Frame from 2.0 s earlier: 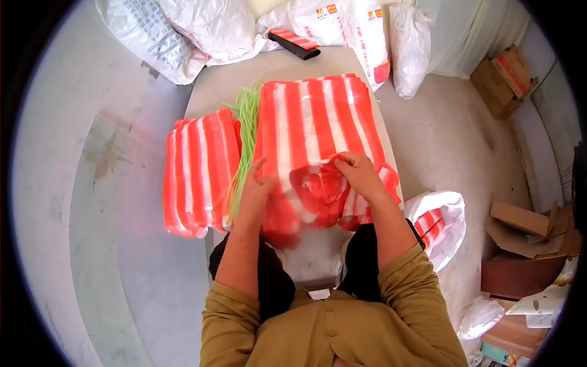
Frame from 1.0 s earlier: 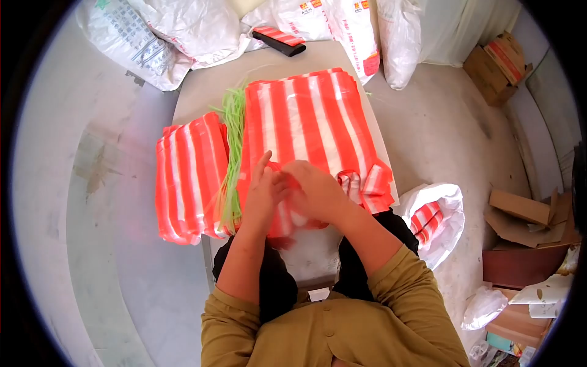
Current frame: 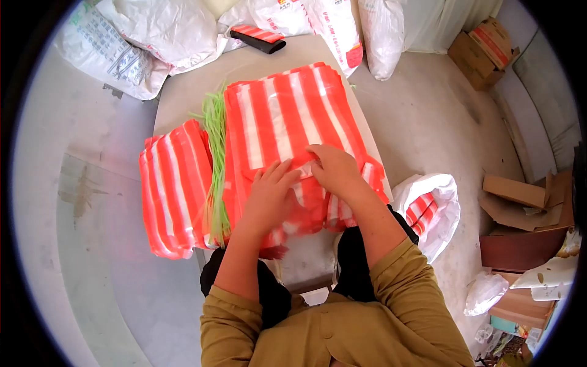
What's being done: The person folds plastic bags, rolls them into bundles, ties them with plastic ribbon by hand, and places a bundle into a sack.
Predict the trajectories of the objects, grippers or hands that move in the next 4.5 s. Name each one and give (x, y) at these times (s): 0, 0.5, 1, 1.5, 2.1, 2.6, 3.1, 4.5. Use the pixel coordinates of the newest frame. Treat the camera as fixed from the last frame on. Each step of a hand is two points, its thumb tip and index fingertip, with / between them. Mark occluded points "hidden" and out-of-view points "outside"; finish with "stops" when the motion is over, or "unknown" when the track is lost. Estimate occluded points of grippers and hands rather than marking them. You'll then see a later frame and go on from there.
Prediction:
red-and-white striped plastic bag bundle: (288, 124) (286, 127) (288, 126) (294, 125) (304, 124) (306, 124) (293, 124) (293, 124)
left hand: (285, 195)/(296, 172) (289, 192)/(298, 170) (299, 179)/(296, 172) (289, 167)/(294, 169) (289, 169)/(293, 163) (292, 174)/(297, 165) (296, 183)/(309, 173) (300, 170)/(297, 163)
right hand: (315, 162)/(312, 148) (319, 192)/(309, 182) (314, 168)/(312, 167) (302, 195)/(301, 171) (324, 161)/(327, 164) (344, 155)/(342, 157) (339, 152)/(339, 155) (321, 160)/(323, 155)

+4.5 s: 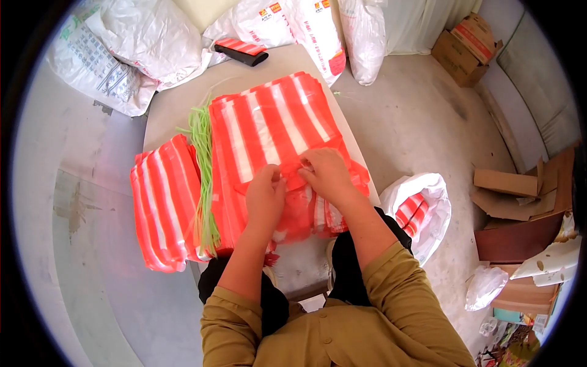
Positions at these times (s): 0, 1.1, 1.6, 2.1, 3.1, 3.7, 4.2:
red-and-white striped plastic bag bundle: (275, 134) (273, 134) (275, 163) (272, 167) stops
left hand: (284, 179)/(280, 173) (273, 187)/(280, 174) (256, 213)/(262, 203) (251, 194)/(249, 189) (221, 195)/(222, 193) (221, 210)/(220, 201) (226, 221)/(224, 205)
right hand: (304, 168)/(306, 163) (312, 177)/(302, 169) (315, 199)/(304, 194) (308, 188)/(313, 184) (329, 179)/(328, 172) (332, 186)/(331, 180) (333, 198)/(325, 187)

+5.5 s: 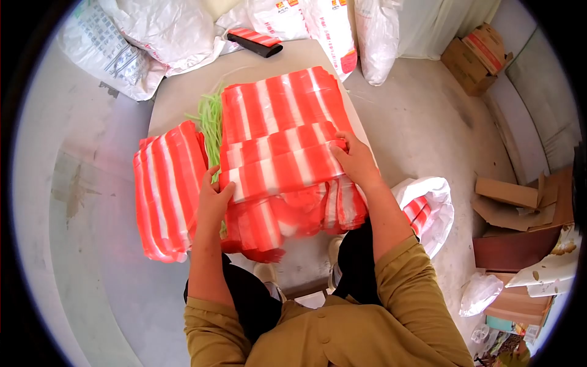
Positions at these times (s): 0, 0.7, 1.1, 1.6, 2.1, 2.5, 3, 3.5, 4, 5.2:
red-and-white striped plastic bag bundle: (281, 164) (278, 163) (280, 162) (283, 173) (279, 163) (277, 165) (272, 168) (270, 168) (269, 169) (289, 161)
left hand: (232, 182)/(220, 168) (231, 195)/(223, 175) (231, 202)/(236, 179) (224, 199)/(225, 191) (230, 175)/(216, 161) (234, 178)/(224, 159) (211, 180)/(208, 172) (216, 205)/(209, 205) (205, 193)/(205, 194) (284, 180)/(280, 157)
right hand: (333, 146)/(337, 135) (337, 178)/(322, 158) (344, 170)/(327, 157) (345, 168)/(339, 161) (333, 141)/(333, 127) (319, 151)/(316, 131) (304, 173)/(301, 151) (308, 162)/(306, 145) (301, 169)/(295, 150) (336, 153)/(330, 142)

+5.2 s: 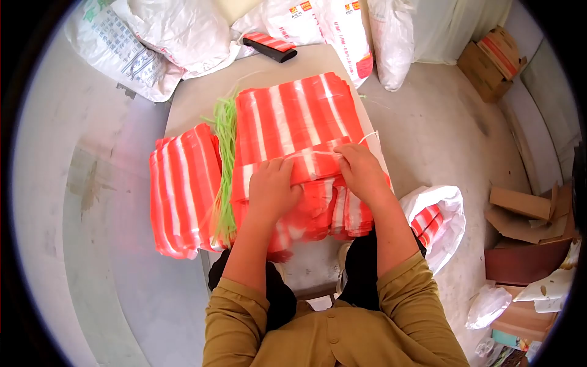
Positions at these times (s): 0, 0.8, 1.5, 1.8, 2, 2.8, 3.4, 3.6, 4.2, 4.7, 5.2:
red-and-white striped plastic bag bundle: (298, 166) (298, 171) (278, 181) (276, 195) (275, 197) (277, 201) stops
thin plastic ribbon strand: (330, 153) (342, 146) (330, 171) (325, 172) (322, 171) (265, 170) (261, 183) (264, 189) (264, 190) (261, 195) (265, 199)
left hand: (293, 184)/(290, 162) (289, 183)/(286, 169) (276, 189)/(279, 176) (272, 195)/(258, 185) (261, 195)/(250, 188) (258, 195)/(262, 178) (260, 191)/(260, 192) (262, 192)/(262, 195) (252, 189)/(251, 192) (255, 193)/(248, 194) (262, 201)/(265, 205)
right hand: (344, 159)/(339, 149) (328, 175)/(323, 163) (330, 174)/(332, 178) (325, 174)/(325, 170) (311, 175)/(307, 165) (262, 202)/(262, 200) (269, 191)/(265, 181) (274, 189)/(266, 182) (274, 190)/(280, 190) (265, 194)/(274, 201) (265, 199)/(274, 200)

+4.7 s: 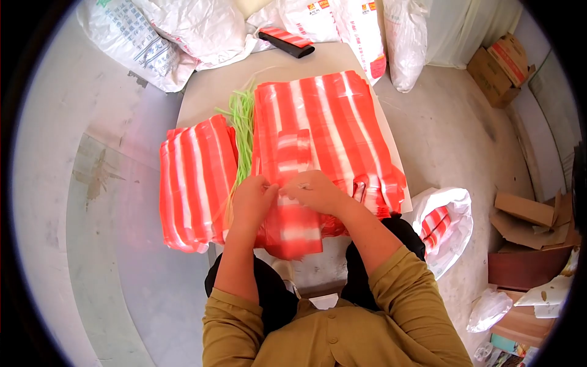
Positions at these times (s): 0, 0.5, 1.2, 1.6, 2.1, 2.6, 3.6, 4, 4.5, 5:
red-and-white striped plastic bag bundle: (297, 196) (302, 193) (299, 196) (300, 196) (298, 197) (296, 197) (283, 199) (284, 188) (276, 178) (306, 242)
left hand: (275, 187)/(267, 187) (285, 195)/(287, 199) (284, 188)/(284, 189) (284, 193)/(284, 193) (286, 186)/(284, 192) (268, 182)/(266, 181) (268, 183)/(272, 173) (268, 175)/(275, 165) (249, 169)/(257, 159) (260, 196)/(270, 175)
right hand: (287, 188)/(295, 195) (286, 193)/(295, 194) (291, 190)/(291, 189) (291, 190)/(287, 183) (292, 191)/(289, 188) (300, 203)/(299, 202) (291, 178)/(283, 165) (292, 176)/(294, 156) (293, 197)/(292, 174) (322, 267)/(314, 224)

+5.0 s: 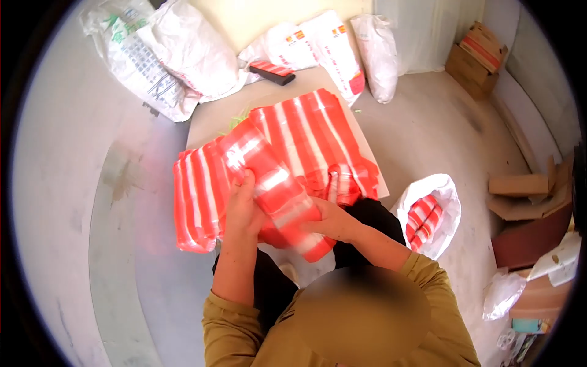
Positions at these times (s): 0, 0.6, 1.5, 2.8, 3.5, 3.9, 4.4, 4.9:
red-and-white striped plastic bag bundle: (275, 190) (394, 209) (433, 227) (432, 218) stops
left hand: (247, 168)/(255, 159) (354, 200)/(359, 156) (226, 237)/(241, 230) (222, 244)/(234, 232) (207, 253)/(218, 239) (207, 254)/(217, 238) (230, 228)/(249, 213) (267, 207)/(277, 205)
right hand: (300, 230)/(294, 200) (403, 243)/(404, 224) (414, 245)/(424, 239) (407, 183)/(407, 178) (313, 192)/(307, 180) (308, 195)/(303, 184) (292, 232)/(285, 223) (296, 231)/(291, 210)

